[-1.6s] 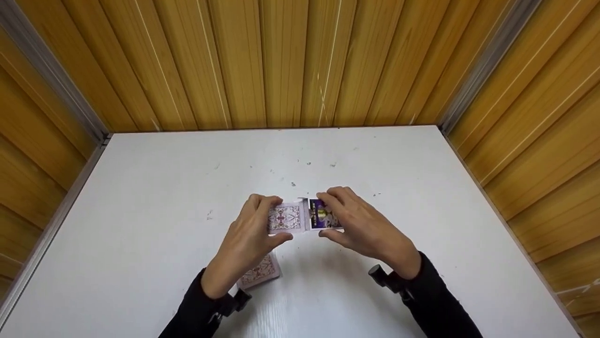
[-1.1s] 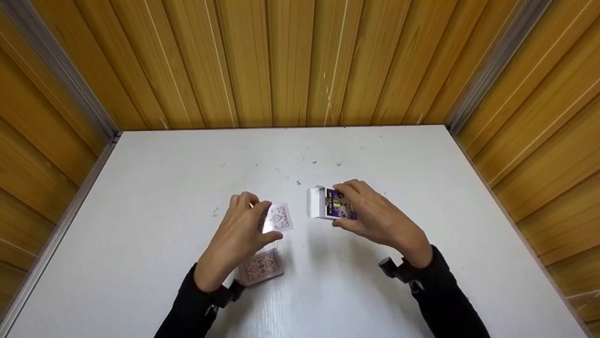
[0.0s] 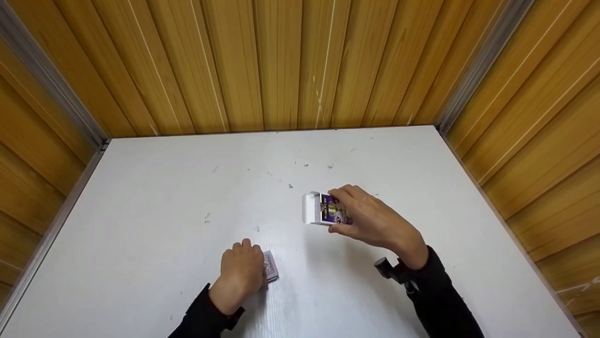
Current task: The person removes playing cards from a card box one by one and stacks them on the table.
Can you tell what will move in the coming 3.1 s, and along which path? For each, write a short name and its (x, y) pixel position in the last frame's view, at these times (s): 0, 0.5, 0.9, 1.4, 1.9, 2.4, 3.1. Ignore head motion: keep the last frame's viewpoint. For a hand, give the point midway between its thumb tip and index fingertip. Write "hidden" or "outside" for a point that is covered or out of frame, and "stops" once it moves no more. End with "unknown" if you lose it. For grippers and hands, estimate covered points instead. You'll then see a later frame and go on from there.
purple card box: (329, 209) (329, 210) (329, 209) (330, 210) (326, 209) (311, 220) (302, 229)
left hand: (260, 270) (257, 270) (259, 270) (262, 275) (282, 228) (292, 228) (289, 231)
right hand: (335, 216) (334, 217) (334, 218) (333, 218) (330, 216) (313, 225) (305, 232)

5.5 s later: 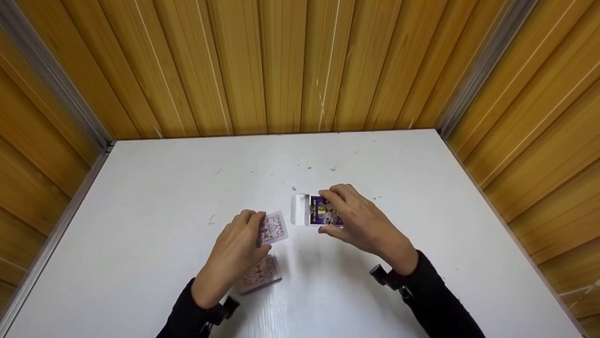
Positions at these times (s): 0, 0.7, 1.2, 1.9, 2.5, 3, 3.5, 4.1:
purple card box: (321, 210) (323, 208) (323, 209) (323, 210) (322, 210) (321, 211) (320, 214) (308, 227)
red-backed playing card: (271, 229) (271, 267) (273, 269) (272, 265) (273, 265) (269, 266) (270, 272) (270, 272)
left hand: (271, 235) (265, 273) (262, 270) (260, 267) (263, 268) (259, 267) (282, 241) (292, 231)
right hand: (324, 216) (327, 214) (327, 214) (327, 215) (326, 216) (326, 217) (323, 219) (310, 230)

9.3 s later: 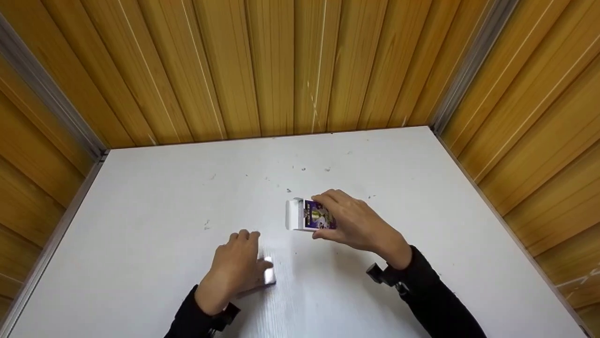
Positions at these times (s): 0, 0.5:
purple card box: (314, 214) (305, 225)
left hand: (271, 255) (287, 232)
right hand: (318, 221) (307, 229)

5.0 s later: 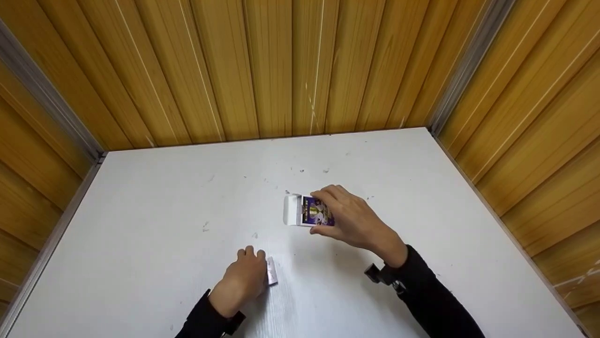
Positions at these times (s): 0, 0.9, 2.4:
purple card box: (312, 211) (311, 212) (294, 235)
left hand: (263, 274) (269, 256) (281, 237)
right hand: (316, 216) (314, 218) (297, 239)

